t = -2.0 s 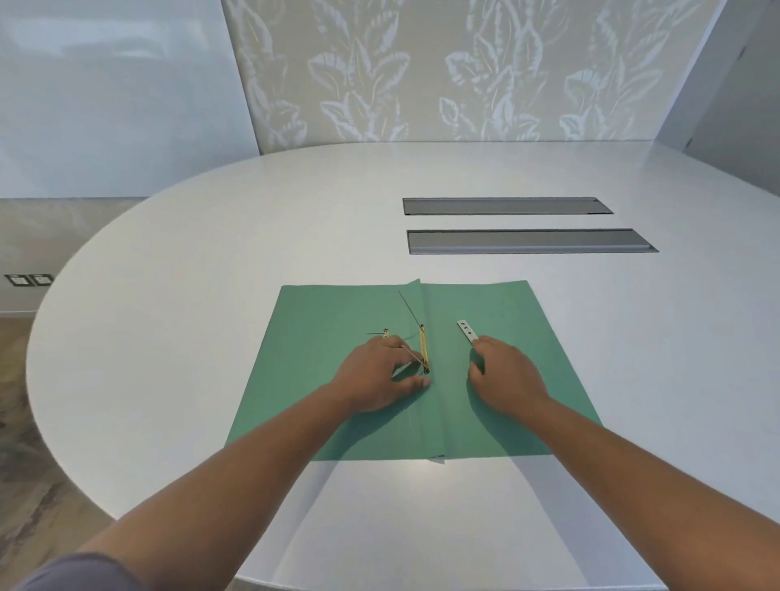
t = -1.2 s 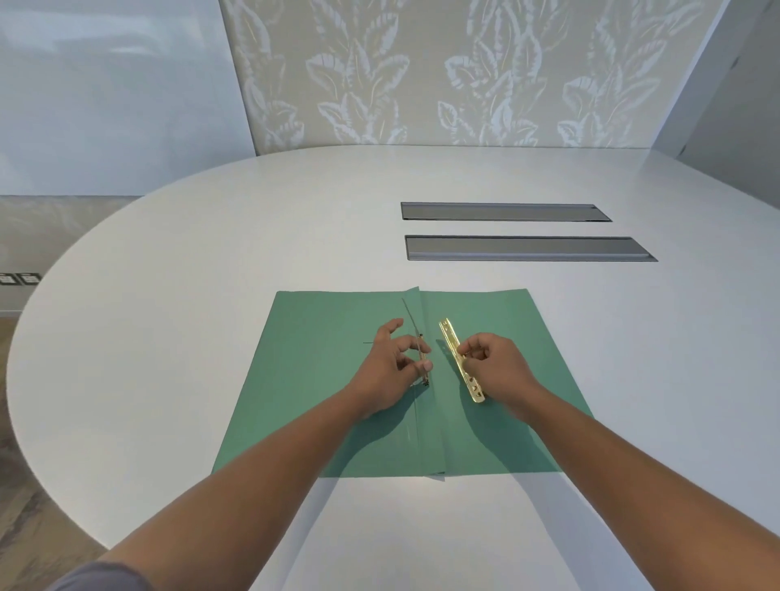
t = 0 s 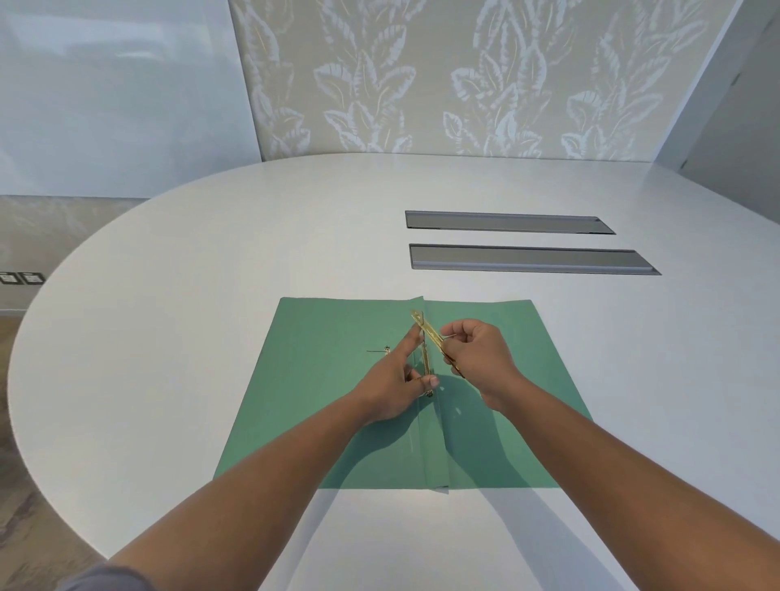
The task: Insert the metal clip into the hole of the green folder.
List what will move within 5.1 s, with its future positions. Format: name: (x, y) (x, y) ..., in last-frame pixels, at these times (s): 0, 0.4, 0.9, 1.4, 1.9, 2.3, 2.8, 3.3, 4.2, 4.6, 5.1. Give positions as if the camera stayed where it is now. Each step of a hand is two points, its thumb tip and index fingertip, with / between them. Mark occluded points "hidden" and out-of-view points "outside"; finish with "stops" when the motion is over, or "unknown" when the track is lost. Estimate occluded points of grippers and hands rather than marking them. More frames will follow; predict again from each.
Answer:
gold metal clip bar: (438, 339) (433, 343) (429, 348) (430, 338) (429, 342) (426, 365) (426, 370) stops
left hand: (435, 381)/(420, 322) (442, 377)/(423, 341) (436, 377)/(427, 369) (437, 364)/(428, 388) (435, 362)/(428, 391) (413, 372)/(419, 374) (407, 366)/(416, 355) (419, 375)/(427, 367) (427, 381)/(426, 365) stops
right hand: (448, 344)/(440, 335) (444, 339)/(440, 336) (433, 356)/(431, 342) (450, 334)/(443, 329) (447, 345)/(441, 337) (434, 369)/(427, 362) (431, 387)/(426, 377) (435, 377)/(422, 385) (419, 385)/(432, 384) (449, 394)/(445, 413) (444, 404)/(437, 411)

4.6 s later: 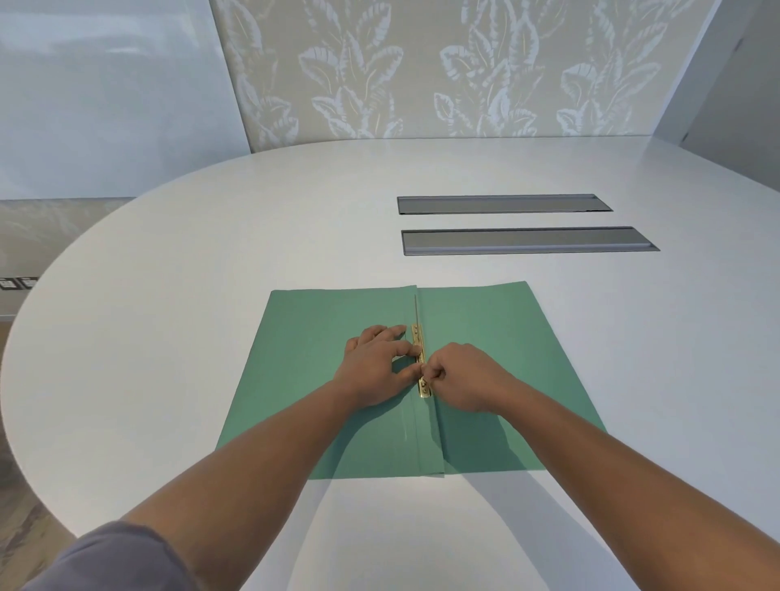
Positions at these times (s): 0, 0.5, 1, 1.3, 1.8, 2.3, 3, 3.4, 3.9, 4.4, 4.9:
right hand: (441, 380)/(437, 399) (437, 390)/(430, 397) (426, 405)/(421, 378) (438, 409)/(429, 403) (445, 403)/(437, 409) (445, 415)/(450, 418) (424, 422)/(441, 414) (427, 386)/(440, 385) (413, 329)/(415, 326) stops

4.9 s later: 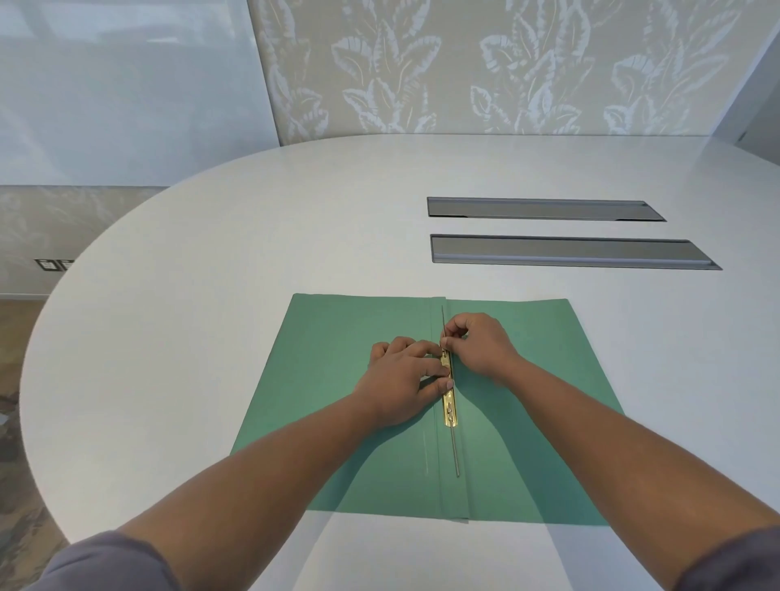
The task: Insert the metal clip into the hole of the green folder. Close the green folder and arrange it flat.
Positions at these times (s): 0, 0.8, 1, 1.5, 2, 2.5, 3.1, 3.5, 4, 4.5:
left hand: (450, 379)/(446, 374) (451, 379)/(445, 377) (451, 380)/(445, 377) (451, 379)/(444, 378) (450, 380)/(448, 376) (448, 380)/(444, 374) (403, 370)/(402, 360) (347, 367)/(316, 350) (344, 373)/(282, 354) (301, 341)/(270, 338)
right hand: (444, 343)/(445, 345) (438, 343)/(441, 341) (441, 342)/(444, 341) (448, 336)/(452, 332) (449, 336)/(451, 332) (454, 368)/(448, 360) (450, 392)/(447, 367) stops

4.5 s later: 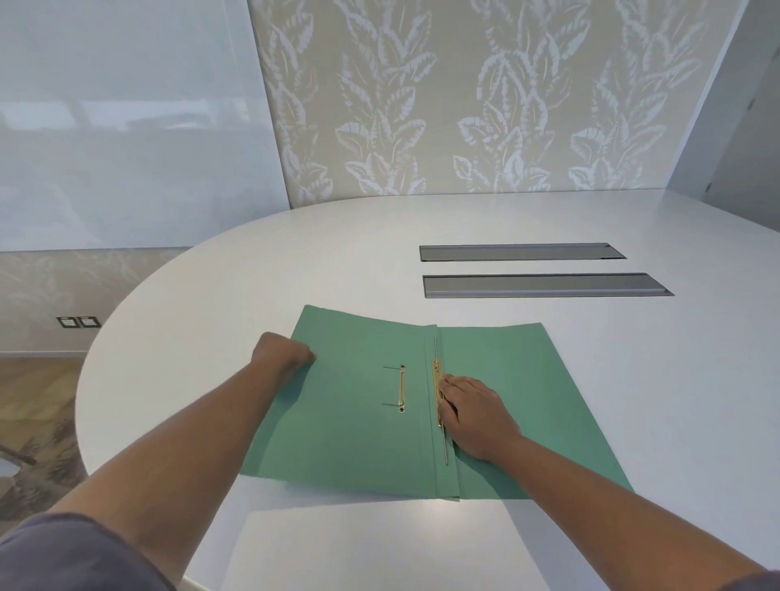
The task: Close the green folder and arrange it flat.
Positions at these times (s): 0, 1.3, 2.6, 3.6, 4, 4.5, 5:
green paper folder: (434, 402) (490, 391) (470, 410) (440, 317) (393, 275) (375, 268) (376, 278)
left hand: (315, 360)/(289, 359) (460, 329)/(447, 339) (407, 390)/(408, 378) (387, 323)/(385, 320) (353, 295)/(349, 294) (337, 281)/(333, 278) (339, 289)/(335, 290)
right hand: (442, 399)/(439, 381) (536, 297)/(502, 327) (499, 407)/(522, 388) (494, 351)/(490, 332) (446, 318)/(447, 300) (415, 304)/(415, 291) (413, 303)/(416, 305)

